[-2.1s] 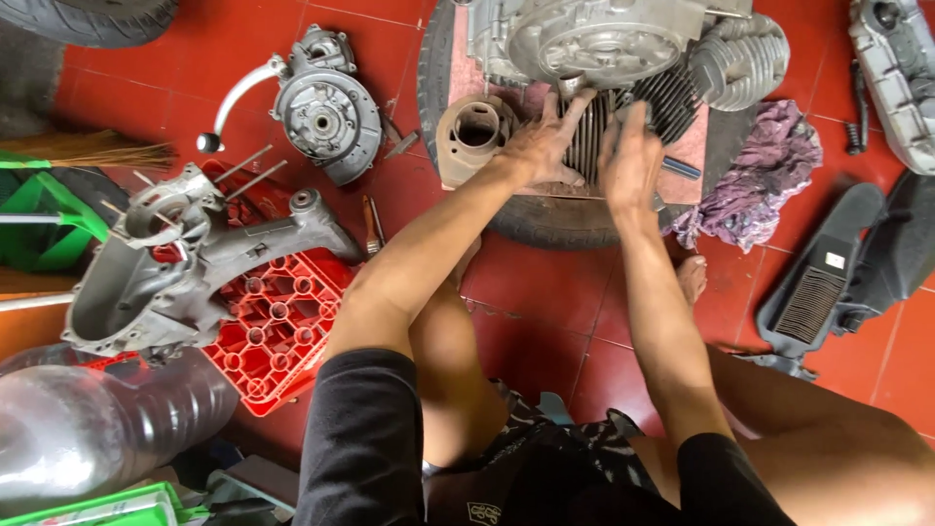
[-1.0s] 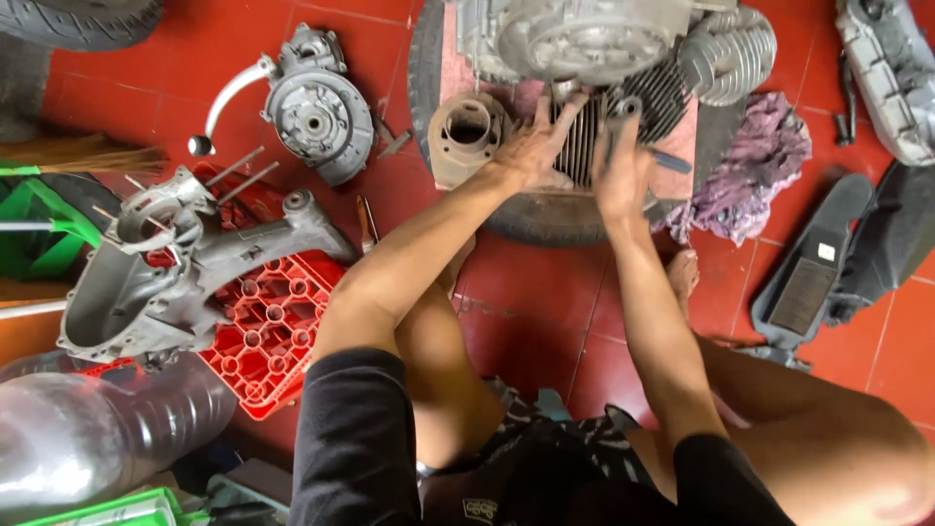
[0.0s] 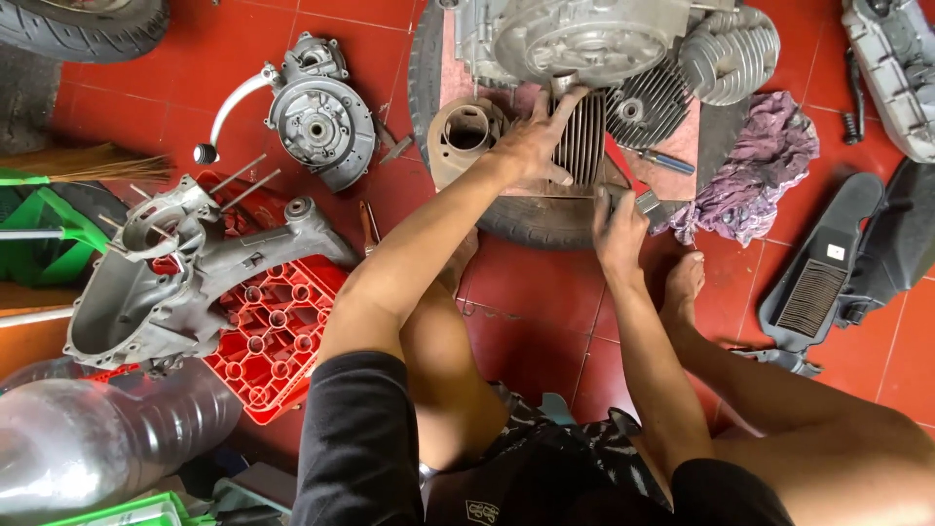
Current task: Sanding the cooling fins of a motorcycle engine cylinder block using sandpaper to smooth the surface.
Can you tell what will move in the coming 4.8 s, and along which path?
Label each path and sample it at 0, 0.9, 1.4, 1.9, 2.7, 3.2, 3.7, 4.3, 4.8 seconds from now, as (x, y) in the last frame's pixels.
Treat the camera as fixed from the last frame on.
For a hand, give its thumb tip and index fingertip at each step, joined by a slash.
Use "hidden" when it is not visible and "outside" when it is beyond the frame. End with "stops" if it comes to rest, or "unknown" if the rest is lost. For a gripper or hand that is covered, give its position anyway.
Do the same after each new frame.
right hand: (600, 189)/(610, 196) (594, 184)/(601, 188) (594, 195)/(599, 204) (590, 194)/(596, 198) (593, 197)/(595, 195) (595, 197)/(598, 193) (591, 198)/(594, 186) (594, 182)/(597, 187) (594, 180)/(595, 177)

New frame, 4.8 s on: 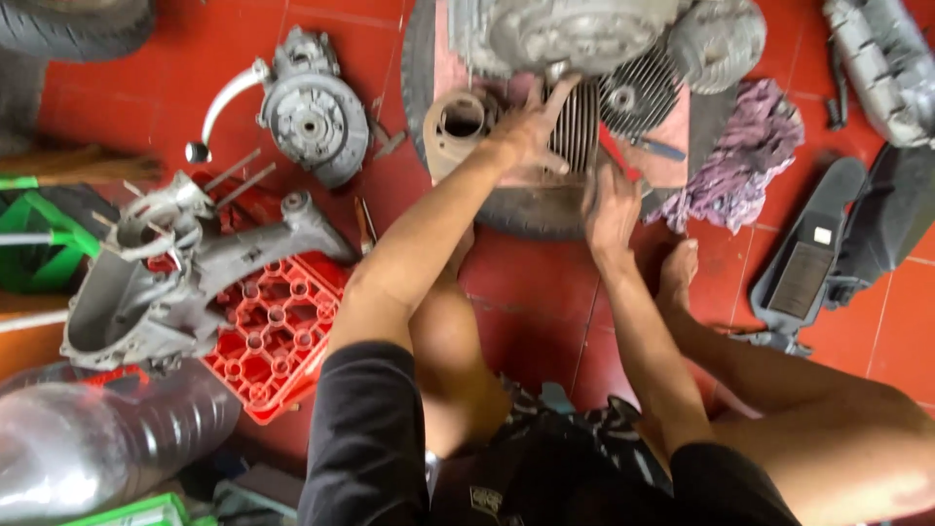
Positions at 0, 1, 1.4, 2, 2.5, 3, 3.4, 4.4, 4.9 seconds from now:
folded grey sandpaper: (590, 191) (600, 138) (603, 144) (606, 97) (607, 111) (598, 219) (609, 107) (597, 198) (597, 202)
right hand: (595, 175)/(596, 172) (609, 125)/(609, 126) (610, 131)/(606, 128) (614, 91)/(611, 76) (615, 100)/(611, 99) (604, 194)/(603, 192) (616, 91)/(617, 108) (602, 178)/(606, 186) (601, 184)/(605, 191)

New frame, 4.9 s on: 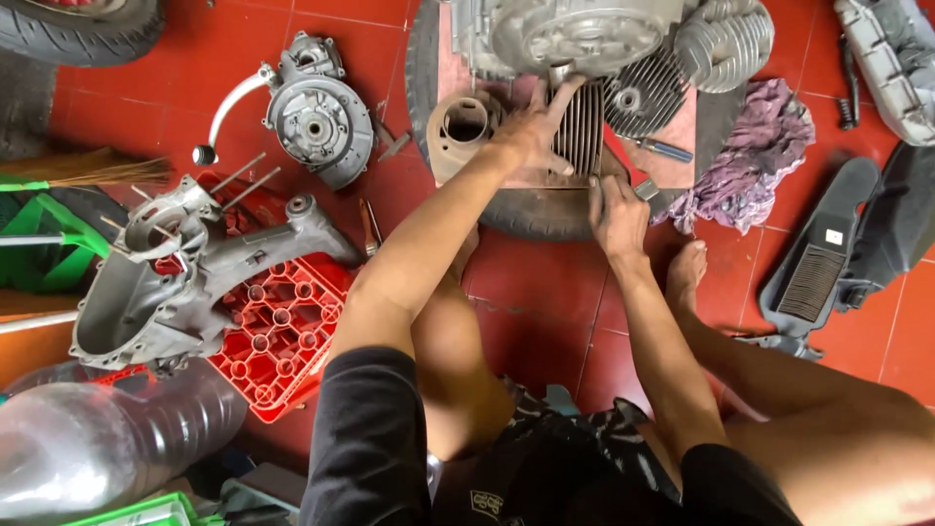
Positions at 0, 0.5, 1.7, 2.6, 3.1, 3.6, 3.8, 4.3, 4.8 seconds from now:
folded grey sandpaper: (596, 202) (597, 197) (626, 104) (617, 89) (607, 121) (612, 105) (611, 121) (604, 164) (610, 145)
left hand: (558, 174)/(579, 72) (559, 174)/(580, 71) (566, 137)/(583, 68) (585, 161)/(583, 70) (577, 162)/(582, 74) (571, 162)/(580, 71) (576, 168)/(582, 76) (566, 171)/(582, 70) (566, 171)/(583, 72)
right hand: (599, 183)/(603, 191) (600, 179)/(604, 187) (627, 108)/(641, 114) (619, 99)/(633, 115) (621, 131)/(610, 135) (614, 133)/(631, 142) (621, 147)/(624, 162) (612, 177)/(611, 171) (607, 161)/(627, 160)

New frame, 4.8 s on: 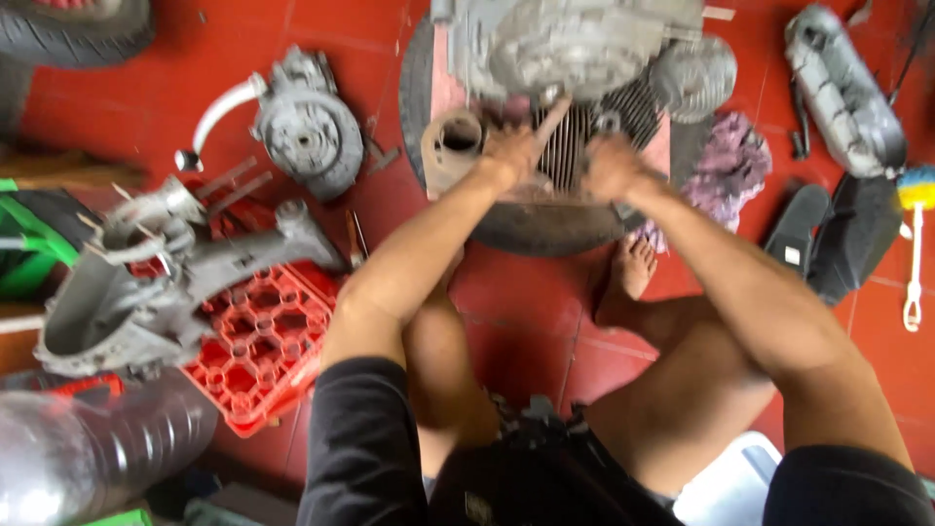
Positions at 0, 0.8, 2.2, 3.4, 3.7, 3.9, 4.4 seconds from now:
folded grey sandpaper: (586, 162) (585, 155) (579, 145) (582, 109) (572, 128) (575, 160) (578, 123)
right hand: (584, 176)/(600, 176) (591, 169)/(598, 173) (582, 160)/(588, 163) (586, 109)/(595, 129) (576, 126)/(587, 131) (571, 162)/(582, 162) (575, 132)/(584, 132)

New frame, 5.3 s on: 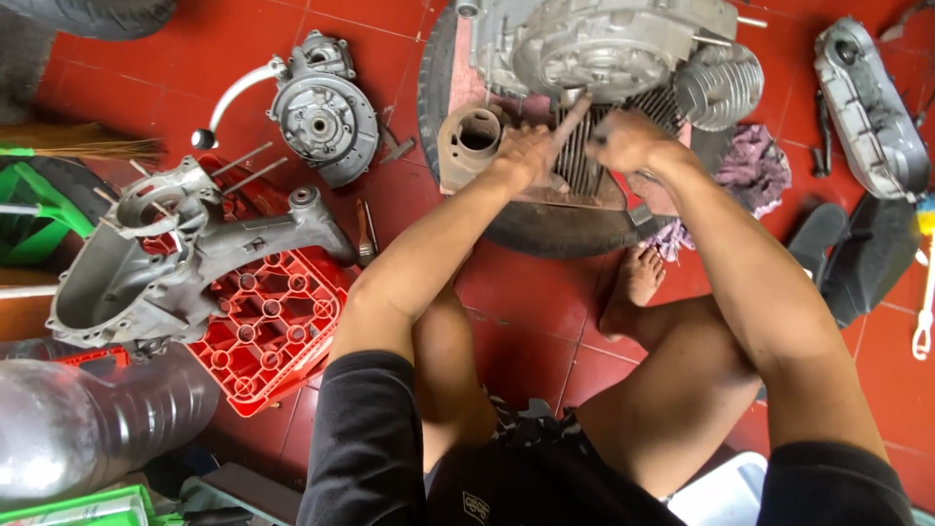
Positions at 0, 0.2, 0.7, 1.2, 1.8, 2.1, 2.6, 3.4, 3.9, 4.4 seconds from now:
right hand: (597, 150)/(606, 154) (609, 142)/(612, 140) (598, 159)/(608, 167) (598, 159)/(604, 163) (588, 161)/(600, 157) (600, 156)/(601, 156) (592, 156)/(610, 161) (603, 124)/(625, 137) (596, 144)/(608, 150) (600, 144)/(609, 145)

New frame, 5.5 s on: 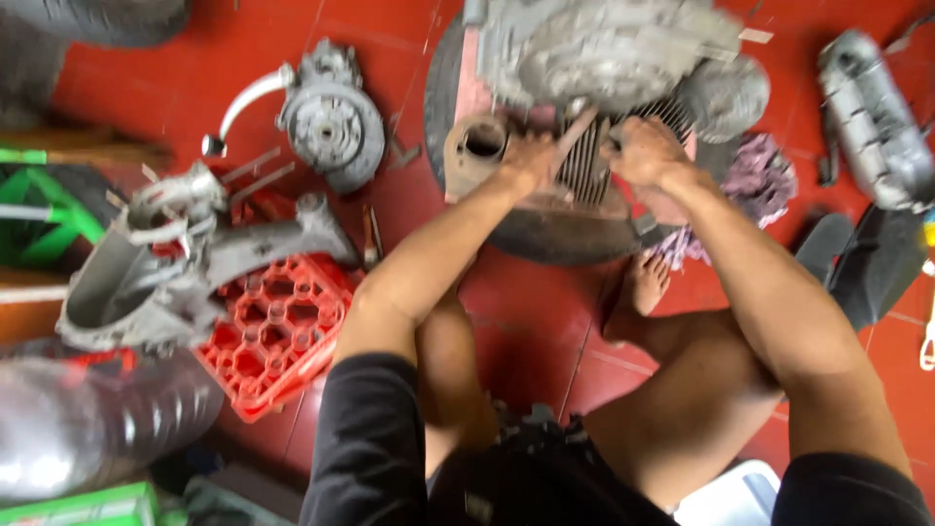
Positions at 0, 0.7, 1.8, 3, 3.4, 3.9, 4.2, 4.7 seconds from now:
folded grey sandpaper: (611, 143) (612, 153) (612, 144) (606, 142) (607, 152) (613, 141) (609, 143) (599, 172)
right hand: (602, 155)/(617, 150) (602, 167)/(613, 168) (609, 171)/(612, 170) (600, 154)/(609, 155) (603, 160)/(609, 154) (604, 152)/(615, 149) (604, 164)/(615, 156) (595, 182)/(607, 170)

